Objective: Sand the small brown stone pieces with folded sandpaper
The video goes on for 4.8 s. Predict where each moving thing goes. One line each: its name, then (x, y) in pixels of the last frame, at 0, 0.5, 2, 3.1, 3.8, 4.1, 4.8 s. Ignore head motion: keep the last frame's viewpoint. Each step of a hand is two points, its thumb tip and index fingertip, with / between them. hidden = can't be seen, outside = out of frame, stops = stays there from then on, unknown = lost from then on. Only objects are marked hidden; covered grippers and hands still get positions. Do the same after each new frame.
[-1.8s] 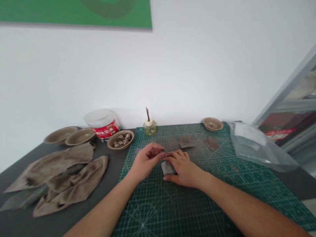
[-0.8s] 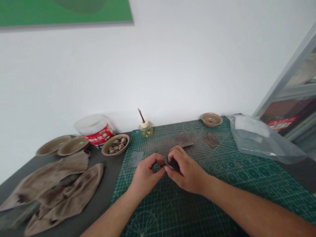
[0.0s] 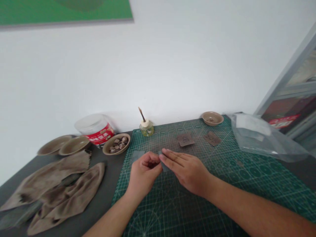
gray sandpaper square with white back: (162, 160) (163, 159) (170, 159) (164, 165) (169, 162) (168, 164) (171, 158)
small brown stone piece: (158, 162) (159, 161) (164, 158) (159, 161) (164, 158) stops
left hand: (164, 163)/(161, 165) (164, 164)/(161, 166) (165, 161)/(162, 163) (164, 164)/(165, 160) (165, 162)/(165, 163) (165, 163)/(163, 165) (166, 160)/(162, 161)
right hand: (175, 167)/(162, 156) (176, 166)/(162, 155) (175, 166)/(164, 152) (173, 169)/(162, 158) (176, 166)/(163, 155) (175, 167)/(163, 155) (177, 163)/(166, 148)

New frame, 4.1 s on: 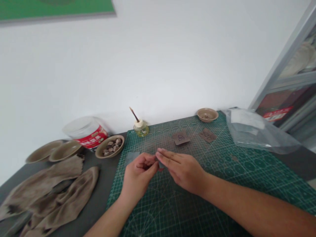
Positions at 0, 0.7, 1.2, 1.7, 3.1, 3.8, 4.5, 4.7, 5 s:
gray sandpaper square with white back: (160, 165) (163, 158) (162, 160) (160, 161) (172, 157) (173, 160) (176, 158) stops
left hand: (158, 163)/(156, 166) (159, 161)/(154, 162) (156, 161)/(155, 161) (157, 161)/(155, 164) (161, 162)/(157, 162) (161, 161)/(157, 156) stops
right hand: (168, 167)/(155, 156) (170, 163)/(158, 148) (166, 169)/(152, 158) (167, 168)/(155, 156) (168, 158)/(168, 156) (172, 161)/(166, 147) (176, 170)/(169, 157) (176, 171)/(172, 153) (176, 167)/(173, 155)

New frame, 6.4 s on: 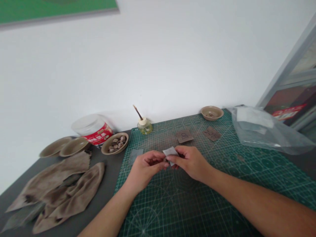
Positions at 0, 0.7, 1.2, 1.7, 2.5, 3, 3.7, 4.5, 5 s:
gray sandpaper square with white back: (171, 154) (170, 151) (175, 153) (169, 160) (166, 163) (168, 162) (173, 156) (172, 156) (173, 158)
right hand: (169, 159)/(171, 162) (168, 159)/(168, 160) (172, 157)/(171, 156) (172, 163)/(164, 162) (173, 165)/(166, 165) (173, 163)/(167, 164) (170, 161)/(169, 158) (167, 159)/(171, 157) (167, 162)/(172, 158)

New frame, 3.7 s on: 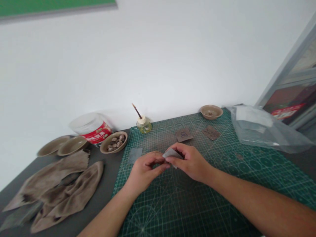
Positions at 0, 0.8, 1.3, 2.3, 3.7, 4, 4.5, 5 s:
gray sandpaper square with white back: (172, 155) (171, 155) (172, 157) (173, 156) (172, 159) (173, 156) (174, 155) (176, 171)
small brown stone piece: (165, 161) (163, 162) (163, 163) (165, 163) (164, 163) (164, 163) (158, 155) (158, 151)
left hand: (168, 166)/(168, 163) (165, 163)/(165, 162) (165, 165)/(165, 164) (168, 166)/(165, 165) (167, 168)/(163, 168) (165, 169)/(161, 168) (159, 159)/(156, 160) (161, 157)/(158, 153)
right hand: (169, 160)/(168, 157) (166, 158)/(170, 156) (166, 161)/(171, 157) (167, 161)/(170, 155) (168, 160)/(170, 154) (168, 159)/(171, 152) (169, 166)/(171, 150) (172, 171)/(171, 159)

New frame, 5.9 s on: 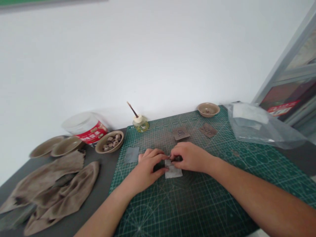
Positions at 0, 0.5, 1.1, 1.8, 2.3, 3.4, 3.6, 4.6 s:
small brown stone piece: (173, 160) (173, 167) (173, 167) (172, 161) (171, 167) (172, 162) (174, 161) (184, 131)
left hand: (167, 169)/(171, 161) (168, 174)/(171, 161) (166, 173)/(169, 161) (168, 173)/(168, 161) (168, 174)/(169, 161) (168, 174)/(169, 161) (168, 175)/(169, 162) (168, 175)/(182, 163)
right hand: (175, 165)/(174, 163) (175, 172)/(178, 172) (174, 171)/(177, 170) (174, 169)/(177, 169) (174, 170)/(178, 170) (175, 167)/(178, 167) (175, 167)/(177, 168) (184, 133)/(184, 129)

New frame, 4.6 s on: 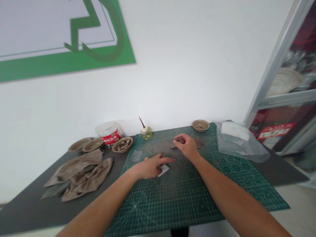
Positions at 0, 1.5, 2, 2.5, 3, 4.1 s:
gray sandpaper square with white back: (163, 169) (159, 149) stops
small brown stone piece: (175, 140) (175, 139) (175, 141) (170, 149) (171, 143) (165, 163)
gray sandpaper square with white back: (137, 156) hidden hidden (136, 152) (163, 150) (162, 169)
left hand: (160, 172)/(171, 164) (155, 154)/(163, 146) (145, 158)/(142, 146) (138, 158)/(140, 147) (159, 150)/(162, 149) (163, 166)/(166, 161)
right hand: (175, 142)/(176, 139) (175, 141)/(176, 139) (175, 143)/(175, 139) (170, 154)/(168, 147) (171, 144)/(171, 143) (163, 167)/(165, 161)

